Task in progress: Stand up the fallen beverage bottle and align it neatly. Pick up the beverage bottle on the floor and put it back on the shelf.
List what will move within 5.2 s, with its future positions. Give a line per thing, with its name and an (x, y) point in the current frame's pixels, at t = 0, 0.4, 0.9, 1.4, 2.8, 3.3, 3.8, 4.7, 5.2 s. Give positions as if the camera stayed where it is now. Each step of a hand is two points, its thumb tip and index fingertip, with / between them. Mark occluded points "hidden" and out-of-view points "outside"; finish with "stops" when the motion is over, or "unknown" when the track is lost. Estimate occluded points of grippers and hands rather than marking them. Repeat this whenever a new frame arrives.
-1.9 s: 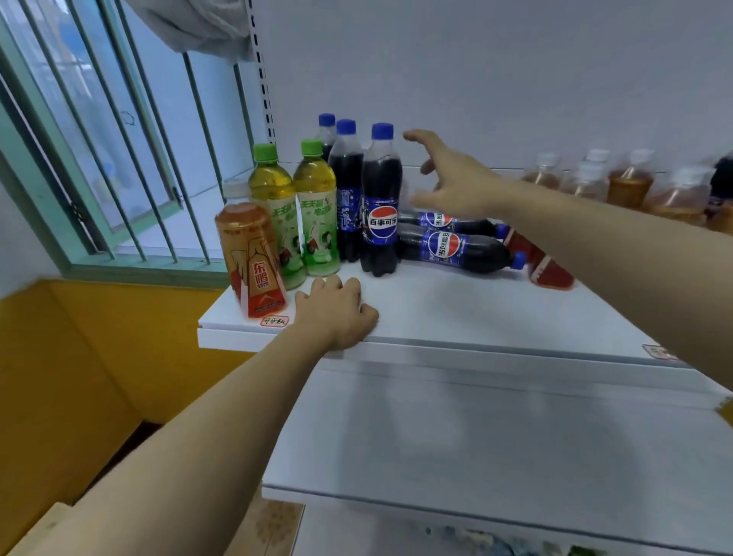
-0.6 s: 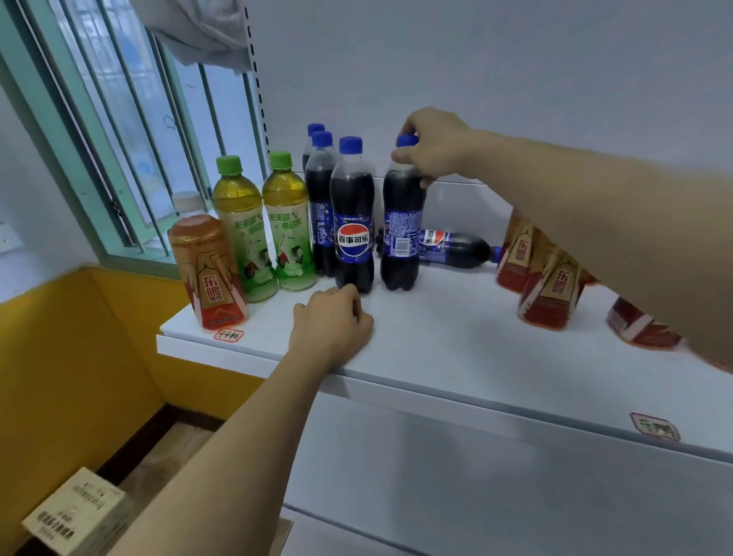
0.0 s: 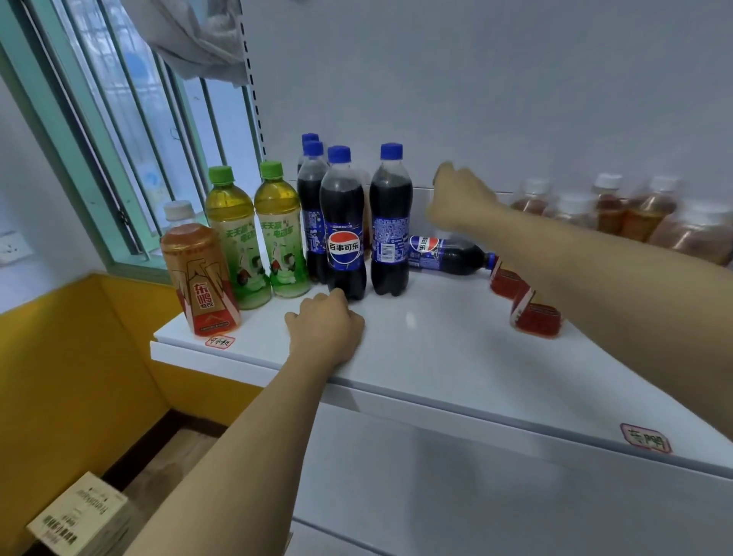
Pepsi bottle with blue cap: (442, 254) (431, 249) (435, 223) (441, 223) (549, 326) stops
left hand: (347, 308)/(341, 312) (346, 308)/(341, 313) (346, 308)/(341, 312) (344, 309)/(340, 312) outside outside outside unknown
right hand: (435, 208)/(440, 183) (470, 279)/(453, 236) (441, 199)/(460, 201) (430, 160)/(437, 146) outside unknown

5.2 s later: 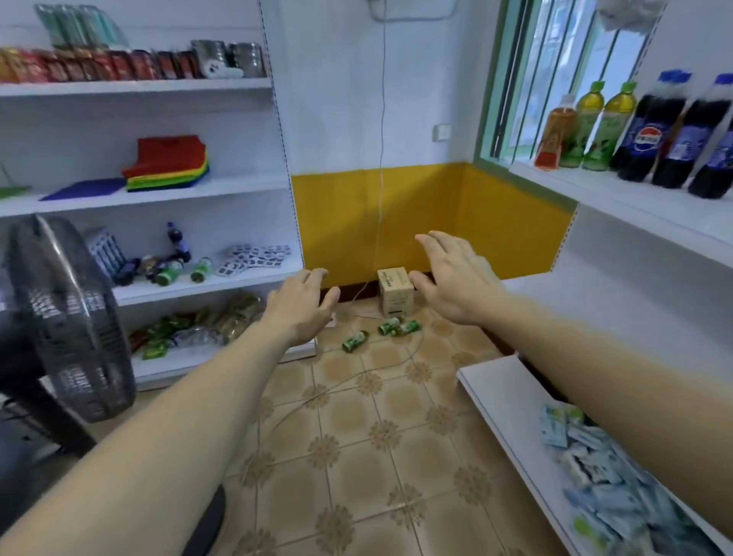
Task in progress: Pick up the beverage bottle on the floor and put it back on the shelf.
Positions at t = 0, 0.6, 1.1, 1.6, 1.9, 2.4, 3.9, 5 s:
Pepsi bottle with blue cap: hidden hidden outside outside outside (353, 533) (672, 113) (699, 145)
left hand: (334, 286)/(322, 271) (303, 514)/(292, 489) outside outside outside (338, 490)/(318, 473) (640, 177)/(634, 166) (660, 190)/(651, 184)
right hand: (410, 267)/(421, 231) (333, 497)/(339, 464) outside outside outside (393, 508)/(389, 520) (714, 37)/outside (707, 151)/outside

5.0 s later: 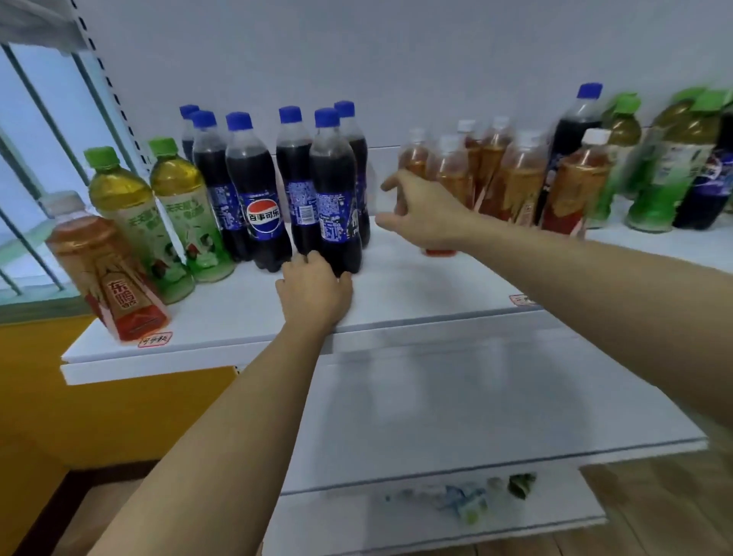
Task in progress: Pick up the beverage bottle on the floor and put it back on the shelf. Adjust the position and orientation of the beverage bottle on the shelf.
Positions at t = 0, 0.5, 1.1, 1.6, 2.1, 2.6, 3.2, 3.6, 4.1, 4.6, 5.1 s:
Pepsi bottle with blue cap: hidden outside outside outside outside outside outside (677, 172) (554, 186) (565, 185) (565, 185)
left hand: (344, 271)/(318, 265) (468, 286)/(462, 286) (629, 261)/(614, 259) (634, 260)/(623, 251) (650, 244)/(635, 246) (667, 241)/(661, 240) (640, 254)/(633, 253) (539, 270)/(524, 267) (509, 273)/(495, 268) (507, 270)/(492, 264) (500, 262)/(485, 256)
right hand: (376, 217)/(383, 190) (588, 271)/(577, 258) (689, 251)/(677, 249) (692, 256)/(675, 252) outside outside outside (650, 226)/(663, 190) (534, 237)/(549, 196) (619, 200)/(633, 179) (728, 175)/outside

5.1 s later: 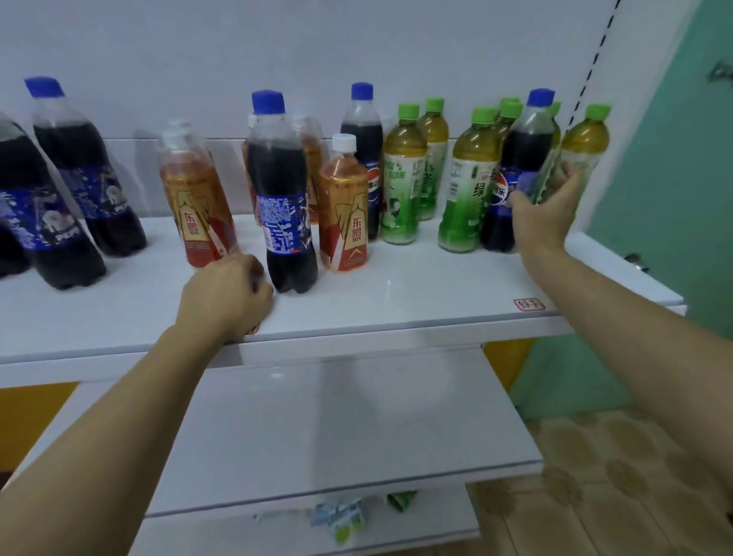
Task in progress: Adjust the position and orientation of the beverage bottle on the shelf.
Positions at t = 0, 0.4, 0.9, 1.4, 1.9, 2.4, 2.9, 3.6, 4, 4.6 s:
Pepsi bottle with blue cap: (519, 172) (533, 177) (411, 178) (340, 200) stops
green tea bottle: (470, 183) (470, 183) (470, 183) (470, 183) (470, 183) (470, 183) (470, 183) (470, 183) (466, 179) (450, 179)
green tea bottle: (504, 126) (504, 126) (504, 126) (504, 126) (504, 126) (504, 126) (504, 126) (504, 126) (514, 165) (490, 148)
left hand: (266, 279)/(259, 270) (265, 276)/(258, 266) (261, 276)/(256, 267) (261, 270)/(259, 269) (351, 300)/(338, 315) (471, 259)/(464, 268) (467, 250)/(463, 263) (478, 238)/(449, 261) (492, 237)/(438, 218) (471, 234)/(427, 227)
right hand: (513, 196)/(552, 169) (492, 217)/(525, 199) (377, 236)/(403, 206) (315, 261)/(348, 219) (376, 249)/(396, 225) (554, 229)/(557, 213) (538, 246)/(538, 246) (537, 97)/(529, 89) (485, 120)/(488, 111) (457, 106)/(455, 100)

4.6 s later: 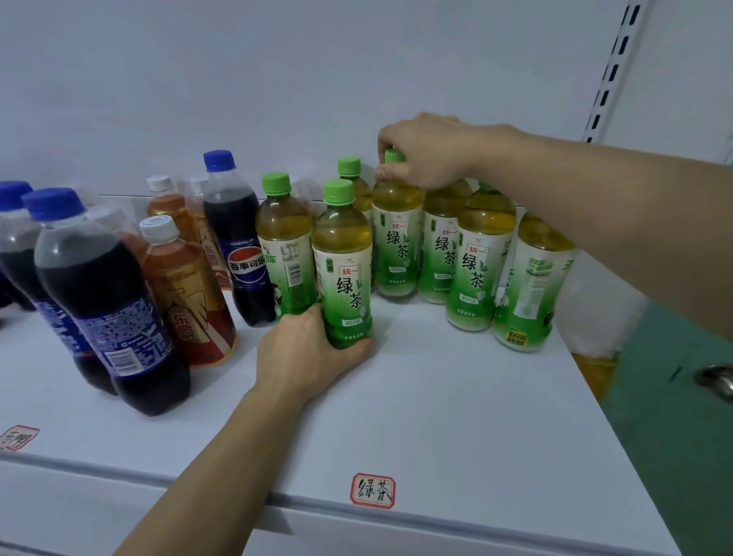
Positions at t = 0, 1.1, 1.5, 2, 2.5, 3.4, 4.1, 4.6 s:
green tea bottle: (287, 246) (287, 246) (287, 246) (287, 246) (287, 246) (266, 215) (344, 252) (342, 262)
green tea bottle: (360, 201) (360, 201) (360, 201) (352, 231) (353, 231) (346, 244) hidden hidden
green tea bottle: (344, 266) (345, 265) (345, 264) (300, 281) (300, 282) (294, 285) (282, 280) (283, 277)
green tea bottle: (396, 229) (390, 247) stops
left hand: (374, 339)/(334, 315) (375, 339)/(328, 302) (373, 339)/(329, 306) (339, 364)/(309, 311) (336, 364)/(302, 309) (331, 365)/(293, 316) (318, 357)/(284, 316) (319, 360)/(282, 317)
right hand: (371, 170)/(383, 159) (431, 180)/(442, 165) (404, 147)/(423, 133) (327, 173)/(351, 160) (337, 170)/(355, 165) (254, 179)/(263, 175) (310, 177)/(349, 181) (317, 214)/(325, 202)

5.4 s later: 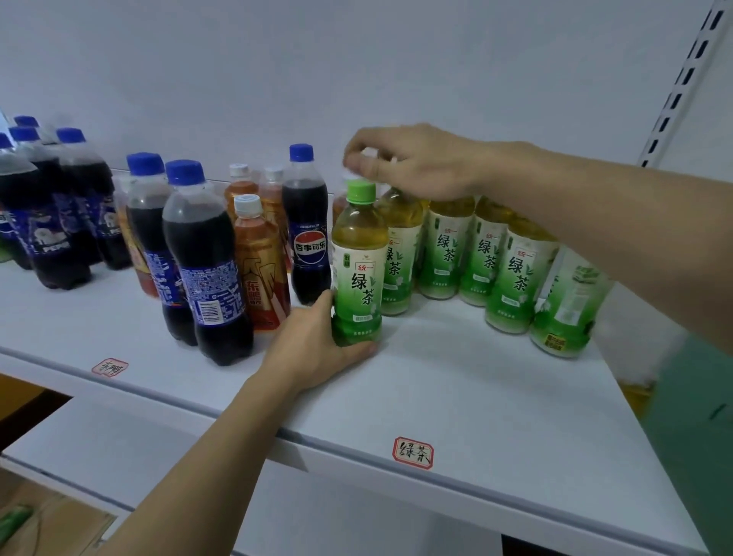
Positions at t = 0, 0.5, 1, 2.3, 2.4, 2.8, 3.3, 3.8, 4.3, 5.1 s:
green tea bottle: (360, 266) (445, 248) stops
green tea bottle: (521, 269) (521, 269) (521, 269) (533, 257) (531, 256) (497, 256) (491, 263) stops
green tea bottle: (574, 298) (574, 298) (574, 298) (574, 298) (574, 298) (574, 298) (574, 298) (732, 291) (693, 315) (317, 242)
left hand: (382, 346)/(344, 297) (416, 328)/(391, 298) (394, 299)/(370, 286) (402, 307)/(361, 285) (403, 309)/(360, 286) (401, 309)/(364, 284) (397, 307)/(366, 285) (396, 311)/(364, 290) (374, 299)/(356, 294) (384, 337)/(387, 283)
right hand: (347, 159)/(347, 165) (425, 180)/(434, 178) (430, 190)/(440, 186) (516, 199)/(525, 185) (512, 200)/(522, 189) (482, 197)/(491, 191) (514, 153)/(515, 151) (605, 233)/(595, 219) (551, 205)/(576, 215) (356, 169)/(374, 179)

